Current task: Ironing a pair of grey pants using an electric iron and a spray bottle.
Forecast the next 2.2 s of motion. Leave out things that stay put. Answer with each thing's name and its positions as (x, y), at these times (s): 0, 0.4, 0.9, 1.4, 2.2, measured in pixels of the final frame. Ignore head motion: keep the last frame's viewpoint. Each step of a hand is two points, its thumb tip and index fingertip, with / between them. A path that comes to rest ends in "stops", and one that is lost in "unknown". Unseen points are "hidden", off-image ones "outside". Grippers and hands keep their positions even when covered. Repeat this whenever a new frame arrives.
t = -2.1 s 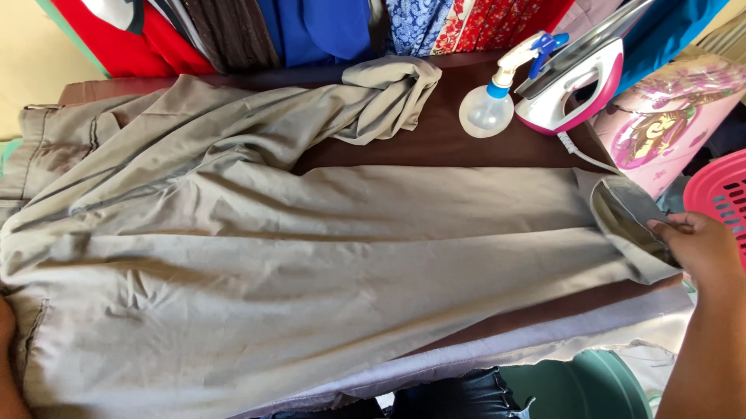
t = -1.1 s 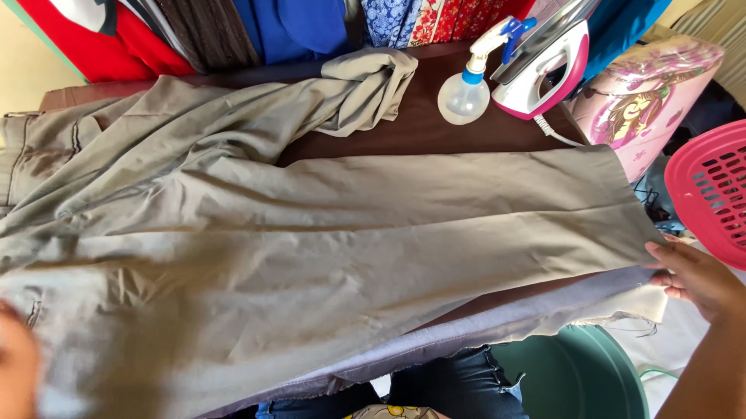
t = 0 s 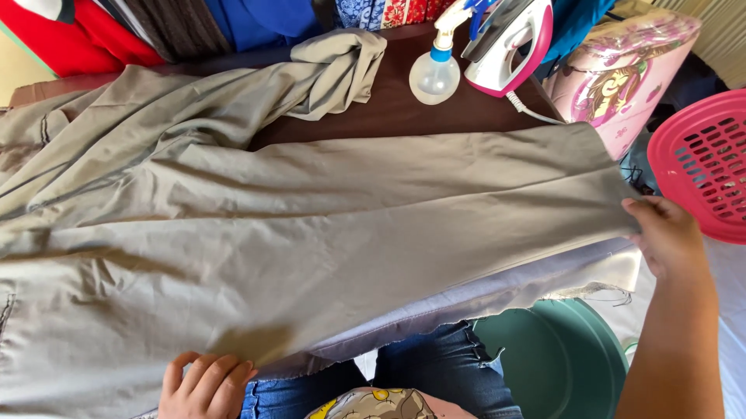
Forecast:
grey pants: (245, 225) (255, 224) (257, 214) (255, 207) (271, 214)
left hand: (252, 364)/(245, 365) (282, 350)/(283, 334) (261, 290)/(254, 234) (239, 250)/(221, 206) (234, 184)/(231, 156)
right hand: (633, 203)/(631, 204) (538, 203)/(547, 170) (471, 223)/(464, 192) (457, 198)/(450, 166) (505, 155)/(504, 132)

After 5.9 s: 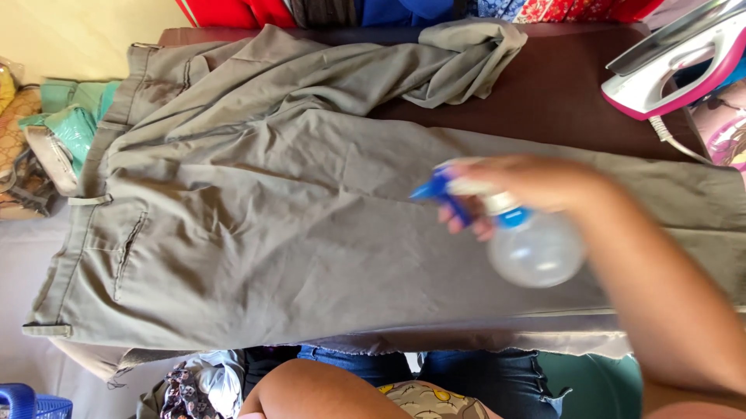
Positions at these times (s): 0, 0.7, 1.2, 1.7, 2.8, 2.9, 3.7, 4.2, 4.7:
clear spray bottle with blue nozzle: (521, 230) (540, 113) (565, 97) stops
pink and white electric iron: (678, 61) (678, 61) (678, 61) (681, 61) outside (744, 235) (605, 241) (600, 213) (591, 289)
right hand: (457, 152)/(445, 196) (536, 87)/(545, 62) (565, 94)/(633, 50) (669, 108)/(703, 93) outside (742, 241)/outside (613, 208)/(637, 209) (602, 176)/(640, 200) (579, 283)/(610, 278)

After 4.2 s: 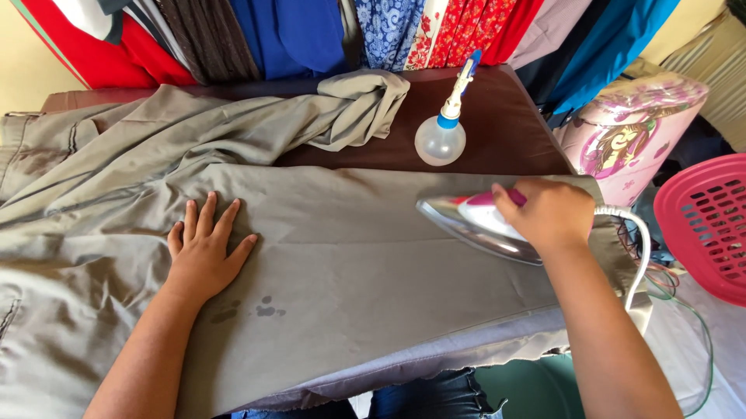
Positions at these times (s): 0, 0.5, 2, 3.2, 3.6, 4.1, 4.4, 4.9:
pink and white electric iron: (495, 223) (494, 297) (487, 244) (467, 202) (428, 203) (395, 196) (375, 202) (342, 200)
right hand: (495, 189)/(528, 204) (489, 291)/(513, 281) (494, 221)/(516, 221) (463, 176)/(491, 182) (423, 175)/(447, 176) (385, 164)/(414, 171) (363, 173)/(393, 177) (326, 169)/(359, 170)

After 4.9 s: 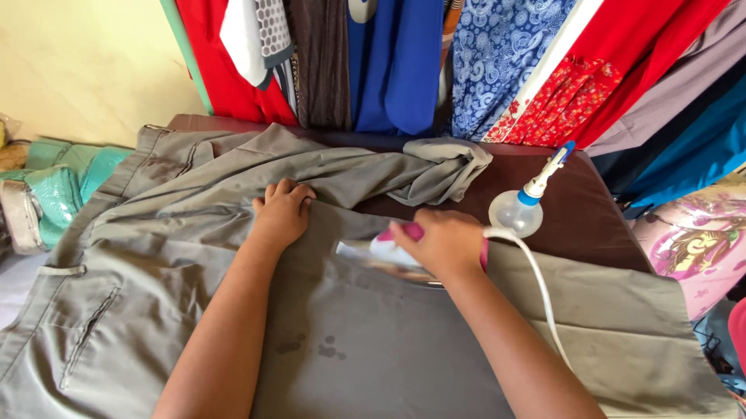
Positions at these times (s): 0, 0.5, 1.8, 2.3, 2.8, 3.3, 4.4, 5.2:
pink and white electric iron: (408, 256) (379, 261) (484, 292) (478, 395) (643, 331) (651, 318) (534, 352) (633, 386)
right hand: (399, 224)/(428, 231) (364, 238)/(397, 239) (475, 282)/(503, 284) (462, 394)/(491, 385) (656, 298)/(681, 330) (668, 283)/(698, 312) (548, 321)/(583, 344) (634, 360)/(666, 387)

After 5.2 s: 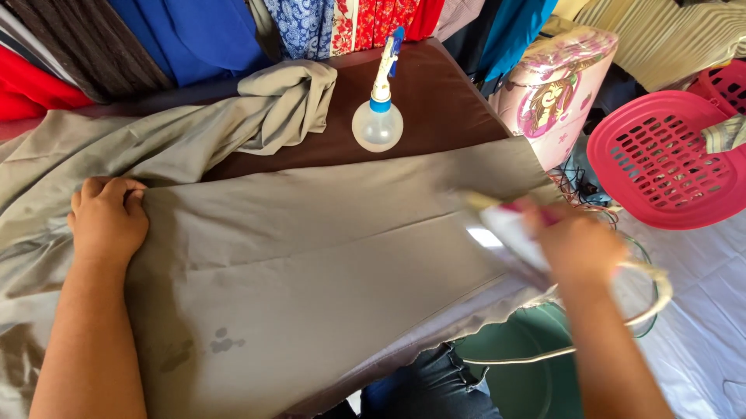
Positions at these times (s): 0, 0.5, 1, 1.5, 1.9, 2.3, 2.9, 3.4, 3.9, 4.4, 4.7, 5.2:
pink and white electric iron: (521, 239) (496, 242) (511, 178) (512, 187) (389, 268) (398, 295) (518, 214) (482, 185) (508, 175) (478, 196) (360, 301) (515, 217)
right hand: (515, 217)/(545, 227) (504, 215)/(528, 217) (511, 136)/(545, 153) (515, 143)/(544, 168) (384, 241)/(422, 235) (389, 300)/(420, 285) (531, 175)/(559, 184) (483, 145)/(511, 158) (510, 139)/(537, 149) (471, 159)/(499, 175) (355, 273)/(396, 264) (512, 189)/(539, 196)

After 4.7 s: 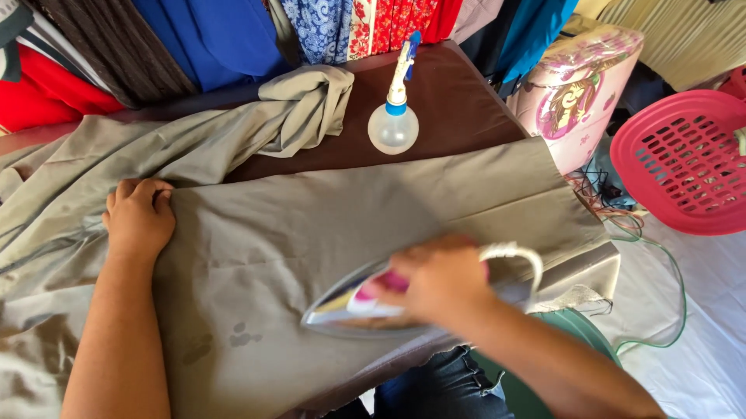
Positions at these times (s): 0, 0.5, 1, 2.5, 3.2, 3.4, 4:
pink and white electric iron: (379, 300) (534, 221) (560, 219) (440, 195) (380, 299) (402, 299) (558, 179)
right hand: (375, 273)/(415, 265) (532, 192)/(560, 200) (567, 179)/(590, 180) (440, 158)/(461, 165) (373, 293)/(409, 264) (399, 305)/(431, 267) (554, 143)/(596, 164)

